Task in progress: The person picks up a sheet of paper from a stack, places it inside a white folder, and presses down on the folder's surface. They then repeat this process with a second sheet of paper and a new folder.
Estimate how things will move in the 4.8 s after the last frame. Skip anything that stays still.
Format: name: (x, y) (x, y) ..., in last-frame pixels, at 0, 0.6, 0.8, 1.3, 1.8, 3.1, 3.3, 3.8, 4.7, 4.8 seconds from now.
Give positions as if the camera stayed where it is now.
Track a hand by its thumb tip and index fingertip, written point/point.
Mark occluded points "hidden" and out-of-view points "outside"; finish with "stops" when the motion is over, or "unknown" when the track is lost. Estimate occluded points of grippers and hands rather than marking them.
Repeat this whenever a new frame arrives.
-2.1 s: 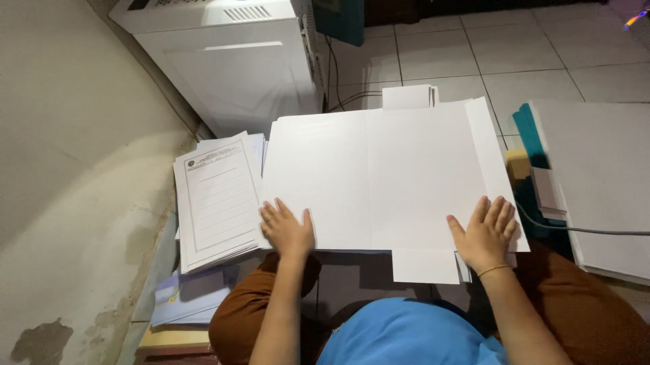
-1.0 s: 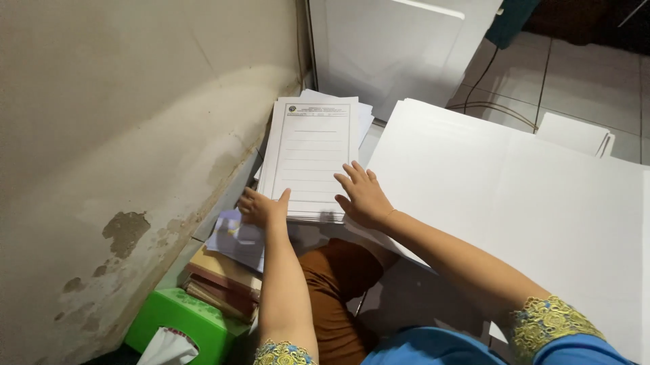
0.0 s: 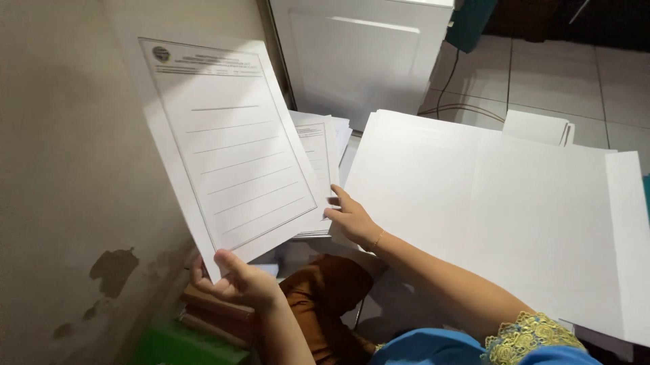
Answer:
white folder with printed cover: (223, 147) (519, 230) (533, 235) (550, 231) (496, 213) (503, 215) (493, 211) stops
left hand: (220, 256)/(200, 257) (456, 286)/(435, 249) (476, 310)/(447, 265) (459, 284)/(459, 266) (435, 268)/(434, 283) (515, 243)/(494, 211) (511, 243)/(486, 205) (510, 241)/(486, 206) (484, 239)/(492, 218) (488, 244)/(493, 217)
right hand: (329, 214)/(332, 187) (583, 331)/(583, 308) (580, 338)/(584, 319) (579, 330)/(603, 310) (586, 326)/(619, 312) (642, 328)/(627, 301) (624, 315)/(606, 295) (572, 204)/(611, 197) (567, 275)/(606, 262) (567, 277)/(603, 259)

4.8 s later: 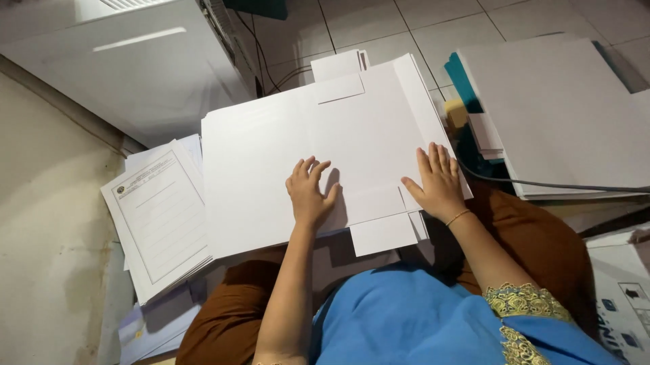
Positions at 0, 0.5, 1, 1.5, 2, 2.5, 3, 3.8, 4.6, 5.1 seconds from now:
left hand: (338, 187)/(329, 164) (350, 190)/(328, 164) (324, 174)/(320, 172) (320, 175)/(314, 173) (328, 181)/(318, 172) (340, 181)/(318, 163) (341, 178)/(317, 161) (339, 180)/(317, 162) stops
right hand: (402, 179)/(420, 150) (394, 189)/(417, 150) (357, 233)/(357, 192) (363, 220)/(375, 185) (380, 115)/(399, 93) (377, 112)/(395, 91) (375, 204)/(395, 176) (392, 154)/(411, 130) (379, 119)/(397, 99) (379, 197)/(403, 171)

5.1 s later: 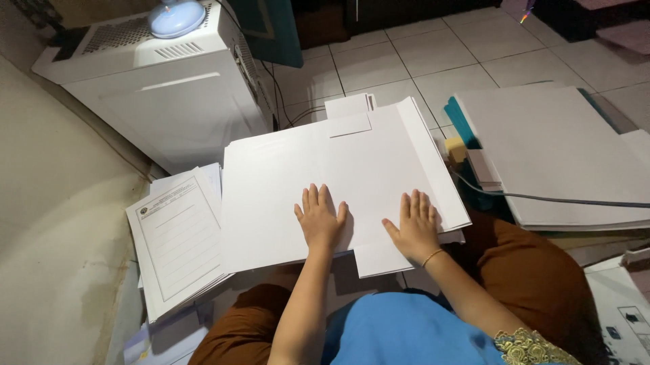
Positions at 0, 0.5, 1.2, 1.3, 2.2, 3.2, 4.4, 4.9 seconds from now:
right hand: (383, 219)/(406, 196) (377, 230)/(391, 205) (378, 130)/(392, 115) (379, 131)/(393, 116) (355, 236)/(365, 210) (384, 136)/(397, 121) (358, 242)/(369, 213) (397, 222)/(412, 200)

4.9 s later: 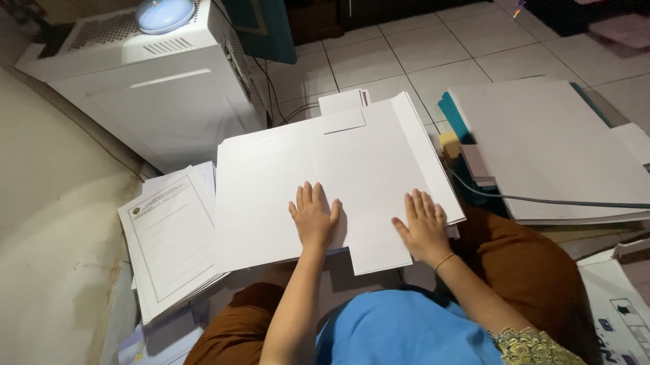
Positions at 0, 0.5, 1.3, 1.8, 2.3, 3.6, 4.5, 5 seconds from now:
white folder with printed cover: (335, 201) (335, 201) (335, 201) (335, 201) (335, 201) (329, 189) (331, 176) (331, 176)
left hand: (338, 201)/(319, 185) (340, 203)/(320, 186) (339, 200)/(320, 184) (340, 202)/(320, 185) (356, 181)/(333, 164) (343, 117)/(324, 102) (355, 235)/(331, 211) (337, 149)/(310, 135)
right hand: (393, 220)/(407, 197) (379, 139)/(393, 122) (394, 193)/(413, 173) (335, 252)/(343, 221) (385, 229)/(414, 194) (391, 228)/(414, 193) (392, 225)/(414, 187) (394, 223)/(415, 188)

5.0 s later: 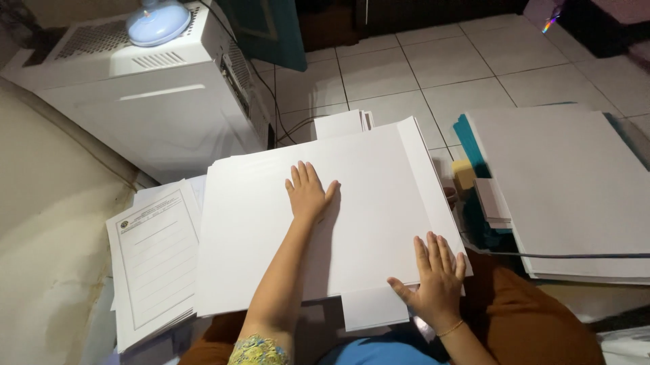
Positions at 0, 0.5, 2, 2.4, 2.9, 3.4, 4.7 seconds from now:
left hand: (336, 182)/(308, 164) (388, 160)/(376, 135) (340, 208)/(313, 183) (355, 151)/(323, 139) (338, 154)/(313, 138) (352, 232)/(321, 212) (397, 158)/(383, 132)

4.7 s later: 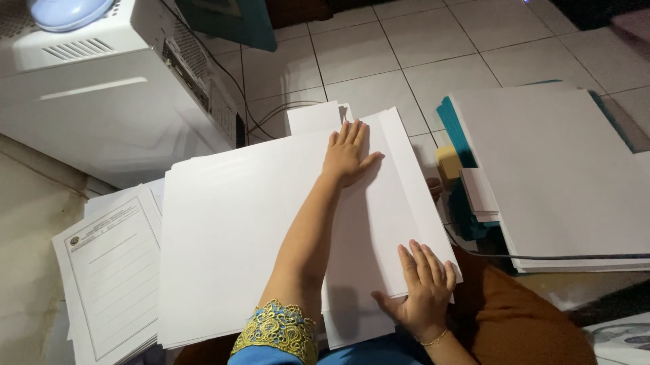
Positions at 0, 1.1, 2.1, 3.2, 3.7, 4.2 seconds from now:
left hand: (379, 154)/(362, 125) (335, 280)/(302, 249) (360, 147)/(349, 123) (240, 294)/(203, 277) (266, 296)/(242, 267) (307, 295)/(292, 261)
right hand: (372, 292)/(400, 247) (373, 292)/(397, 247) (374, 293)/(401, 248) (367, 280)/(405, 239) (336, 285)/(346, 249) (314, 302)/(316, 267)

